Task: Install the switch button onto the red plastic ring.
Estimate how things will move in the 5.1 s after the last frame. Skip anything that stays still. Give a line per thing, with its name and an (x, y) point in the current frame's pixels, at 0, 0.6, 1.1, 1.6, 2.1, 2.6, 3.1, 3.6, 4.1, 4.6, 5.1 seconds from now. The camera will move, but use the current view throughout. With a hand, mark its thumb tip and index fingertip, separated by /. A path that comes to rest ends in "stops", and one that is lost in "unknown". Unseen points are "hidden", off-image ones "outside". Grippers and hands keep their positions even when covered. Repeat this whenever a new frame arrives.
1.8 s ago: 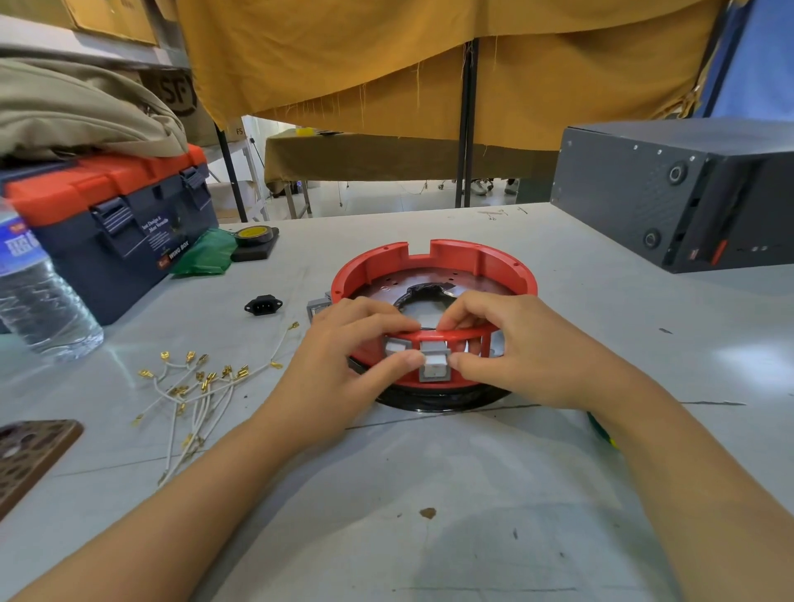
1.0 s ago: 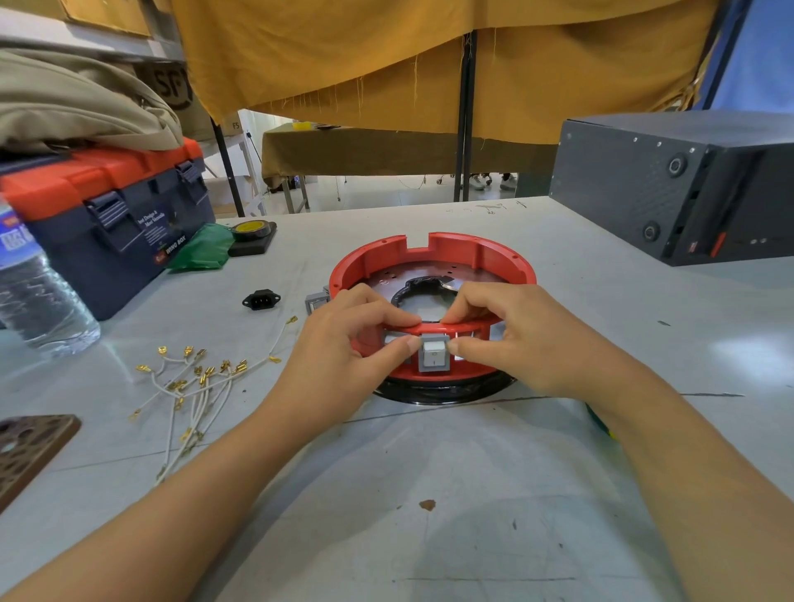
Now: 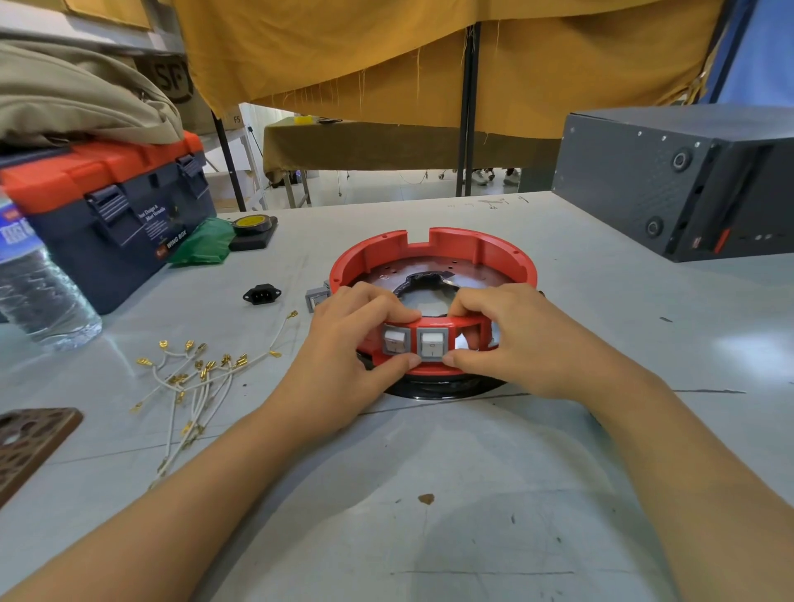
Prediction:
gray square switch button: (432, 344) (403, 337) stops
gray square switch button: (316, 298) (317, 300) (318, 301) (312, 299) (410, 293) (448, 344) (445, 349) (443, 343) stops
left hand: (418, 354)/(415, 316) (374, 305)/(384, 277) (314, 311)/(318, 276) (319, 293)/(323, 282) (412, 301)/(414, 267) (448, 350)/(448, 318) (444, 355)/(440, 331) (444, 351)/(434, 309) (425, 330)/(434, 303) (426, 323)/(433, 305) (426, 323)/(434, 309)
right hand: (439, 352)/(452, 337) (446, 329)/(442, 321) (454, 320)/(461, 307) (475, 312)/(464, 301) (459, 316)/(445, 301) (461, 324)/(438, 310) (454, 326)/(436, 315) (444, 329)/(434, 314) (445, 328)/(436, 309) (445, 322)/(435, 314) (448, 320)/(437, 312)

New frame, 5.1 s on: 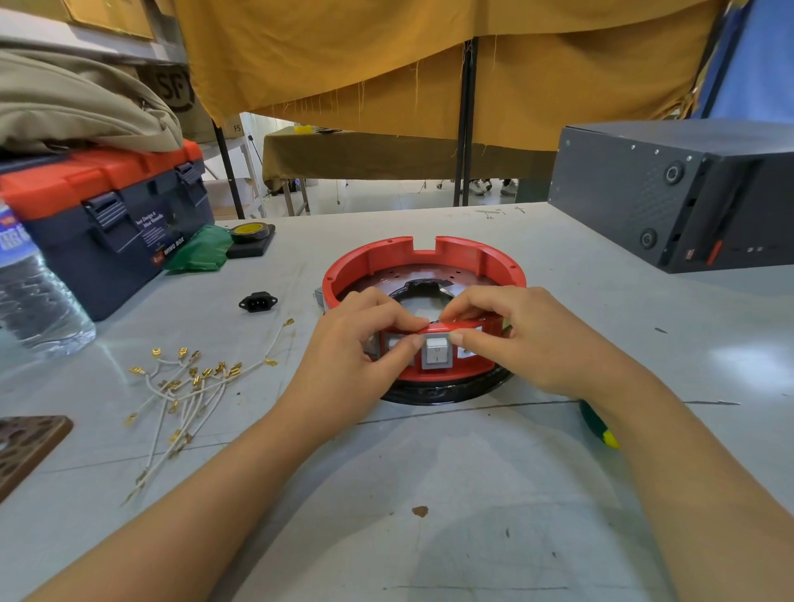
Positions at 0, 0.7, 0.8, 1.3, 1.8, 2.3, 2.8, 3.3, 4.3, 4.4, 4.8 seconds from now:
red plastic ring on black base: (424, 315) (425, 316) (425, 316) (430, 314) (446, 301) (441, 299) (429, 301) (422, 300) stops
gray square switch button: (437, 351) (437, 351) (435, 348) (438, 330) stops
gray rocker switch: (319, 295) (319, 295) (319, 295) (324, 295) (328, 295) (330, 308) (332, 273) (424, 310) (432, 350) stops
left hand: (421, 332)/(429, 319) (421, 358)/(424, 325) (420, 355)/(423, 324) (386, 318)/(399, 301) (319, 303)/(334, 270) (329, 301)/(339, 289) (338, 274)/(335, 256) (423, 316)/(423, 287) (425, 350)/(425, 334) stops
right hand: (443, 330)/(432, 321) (438, 353)/(440, 325) (441, 349)/(443, 329) (446, 331)/(453, 327) (458, 314)/(464, 300) (470, 307)/(474, 293) (469, 313)/(459, 296) (466, 312)/(443, 294) (441, 345)/(431, 300) (435, 345)/(429, 300) (433, 344)/(427, 302)

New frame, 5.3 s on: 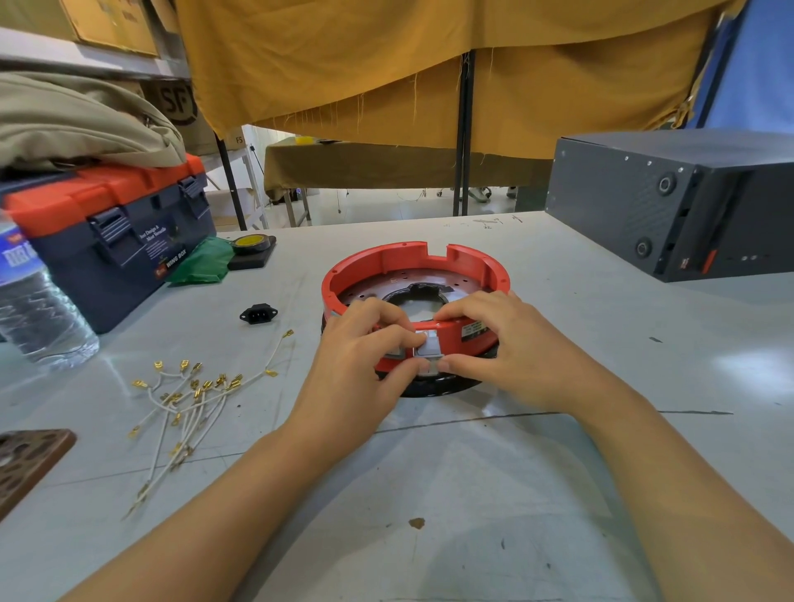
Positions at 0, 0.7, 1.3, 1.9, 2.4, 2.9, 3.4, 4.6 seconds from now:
red plastic ring on black base: (416, 315) (418, 315) (418, 314) (416, 315) (415, 314) (415, 315) (415, 315) (416, 340)
gray rocker switch: (427, 365) (429, 360) (427, 356) (425, 353) (424, 352) (424, 347) (423, 345) (442, 375)
left hand: (422, 361)/(422, 340) (423, 363)/(421, 341) (418, 362)/(416, 339) (414, 340)/(409, 313) (414, 335)/(416, 313) (412, 330)/(413, 315) (408, 355)/(407, 317) (353, 299)/(361, 281)
right hand: (428, 354)/(424, 314) (428, 356)/(425, 315) (428, 347)/(423, 315) (435, 341)/(428, 314) (433, 331)/(425, 316) (433, 328)/(427, 317) (433, 347)/(429, 316) (456, 310)/(442, 321)

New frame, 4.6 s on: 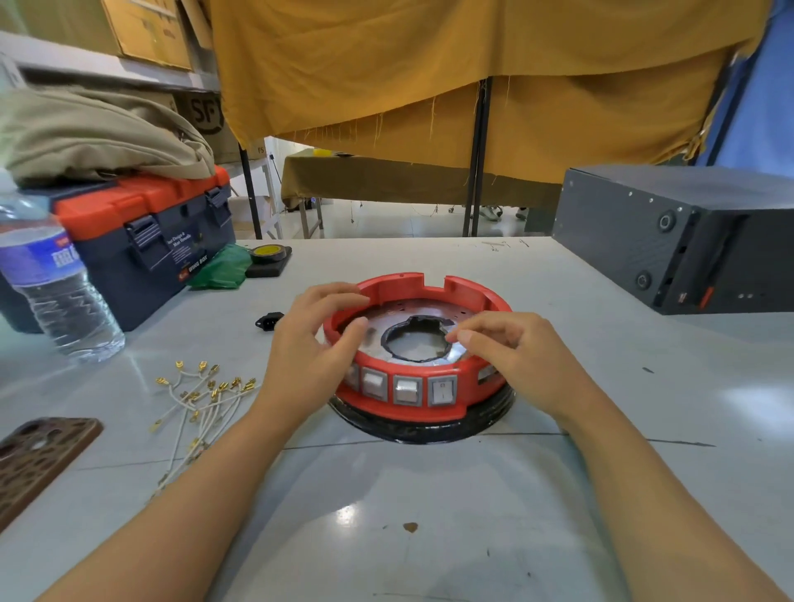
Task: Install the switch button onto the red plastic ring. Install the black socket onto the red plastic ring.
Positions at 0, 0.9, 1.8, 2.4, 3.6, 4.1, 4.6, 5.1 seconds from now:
red plastic ring on black base: (419, 356) (398, 421) (391, 393) (391, 386) (392, 374) stops
black power socket: (269, 321) (269, 321) (287, 325) (296, 294) (390, 278) (389, 282) (386, 294) (387, 293)
left hand: (363, 314)/(372, 298) (311, 340)/(316, 327) (289, 326)/(295, 309) (303, 300)/(306, 284) (384, 271)/(385, 272) (375, 284)/(387, 275) (372, 293)/(387, 288) (367, 292)/(387, 287)
right hand: (457, 329)/(444, 339) (444, 335)/(441, 295) (424, 303)/(399, 297) (426, 301)/(401, 296) (399, 279)/(387, 269) (402, 278)/(388, 270) (401, 297)/(389, 286) (399, 296)/(388, 287)

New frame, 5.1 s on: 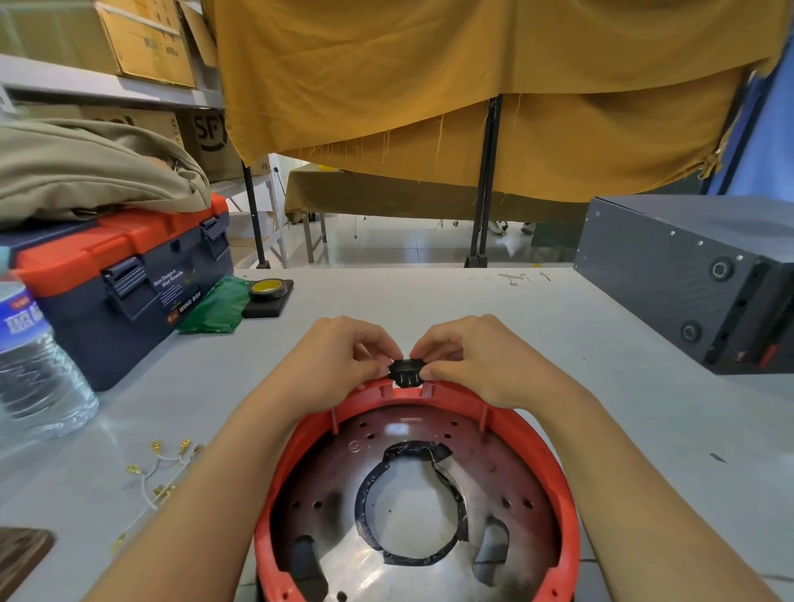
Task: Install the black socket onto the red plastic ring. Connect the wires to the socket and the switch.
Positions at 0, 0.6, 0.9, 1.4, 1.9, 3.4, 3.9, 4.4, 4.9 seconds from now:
red plastic ring on black base: (417, 496) (417, 496) (417, 496) (417, 496) (417, 496) (427, 534) (430, 530) (436, 519) (442, 520)
black power socket: (407, 372) (408, 381) (408, 383) (409, 383) (407, 390) (437, 406) stops
bunch of white wires with brass terminals: (158, 474) (158, 474) (158, 474) (158, 474) (158, 474) (158, 474) (158, 474) (157, 563) (157, 543)
left hand: (381, 363)/(406, 361) (384, 371)/(402, 374) (391, 384)/(414, 366) (381, 390)/(414, 369) (389, 392)/(408, 380) (265, 436)/(278, 427) (289, 428)/(307, 414) (239, 466)/(242, 462) (231, 432)/(238, 438)
right hand: (420, 371)/(407, 358) (421, 383)/(408, 370) (429, 381)/(403, 366) (436, 375)/(408, 369) (421, 386)/(410, 385) (483, 392)/(439, 370) (489, 416)/(457, 380) (493, 410)/(463, 382) (492, 410)/(463, 387)

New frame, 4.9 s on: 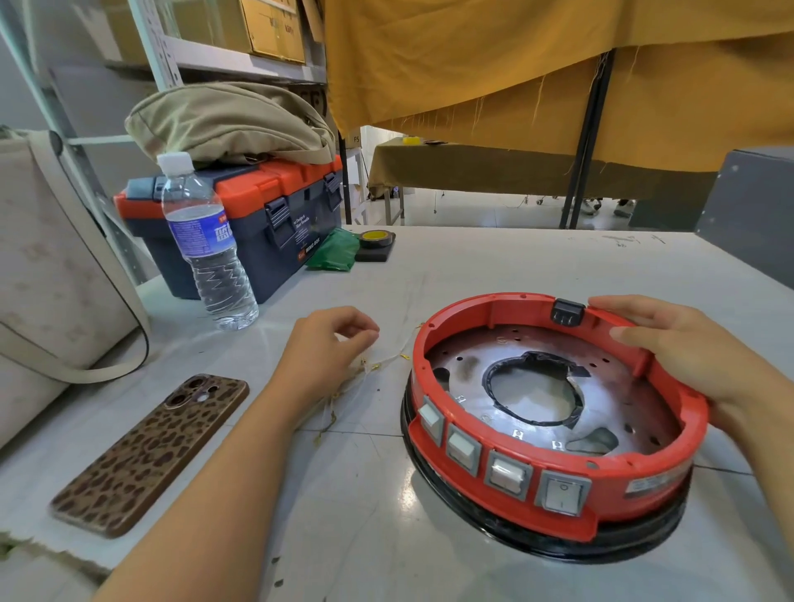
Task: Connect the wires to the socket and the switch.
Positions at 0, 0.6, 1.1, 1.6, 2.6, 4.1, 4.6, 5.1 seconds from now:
bunch of white wires with brass terminals: (341, 382) (354, 337) (338, 323) (362, 318) (346, 330) (362, 358) (368, 347) (368, 347)
single white wire with brass terminals: hidden (357, 398) (357, 398) (357, 398) (357, 398) (357, 398) (374, 372) (357, 283)
left hand: (373, 329)/(380, 333) (333, 296)/(335, 284) (303, 290)/(297, 283) (355, 283)/(358, 283) (333, 307)/(329, 287) (342, 338)/(358, 334) (378, 361)/(368, 370) (348, 296)/(355, 304)

